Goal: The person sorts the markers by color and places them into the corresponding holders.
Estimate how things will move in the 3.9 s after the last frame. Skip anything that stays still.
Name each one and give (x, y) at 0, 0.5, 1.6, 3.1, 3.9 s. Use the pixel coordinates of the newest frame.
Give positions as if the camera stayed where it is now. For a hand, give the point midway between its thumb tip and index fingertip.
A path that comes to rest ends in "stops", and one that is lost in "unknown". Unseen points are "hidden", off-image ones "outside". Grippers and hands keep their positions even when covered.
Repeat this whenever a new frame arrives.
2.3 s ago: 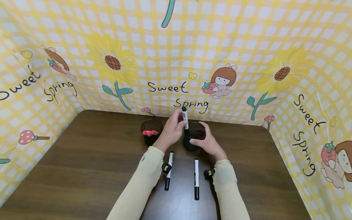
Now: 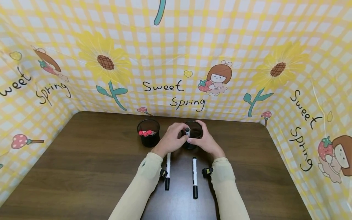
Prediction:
white marker with black cap: (168, 171) (168, 171) (168, 171) (175, 140) (179, 123)
left hand: (183, 133) (183, 132) (162, 150) (172, 135) (174, 120)

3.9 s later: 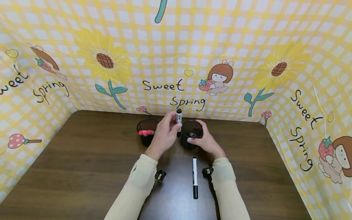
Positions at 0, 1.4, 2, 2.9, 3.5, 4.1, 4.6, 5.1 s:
white marker with black cap: (179, 123) (186, 124) (187, 128) (189, 130) (189, 132) (191, 135) stops
left hand: (175, 120) (181, 121) (182, 125) (184, 128) (184, 130) (180, 133) (185, 160) (188, 175)

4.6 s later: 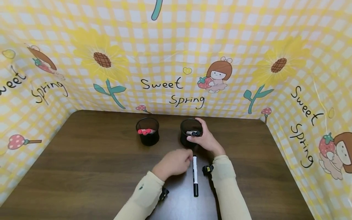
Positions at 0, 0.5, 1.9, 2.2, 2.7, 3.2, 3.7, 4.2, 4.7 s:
white marker with black cap: (195, 175) (193, 175) (180, 116) (185, 117) (186, 120) (187, 122) (188, 123) (187, 127) (188, 130)
left hand: (184, 158) (188, 173) (177, 118) (180, 118) (181, 121) (182, 122) (183, 124) (182, 128) (181, 131)

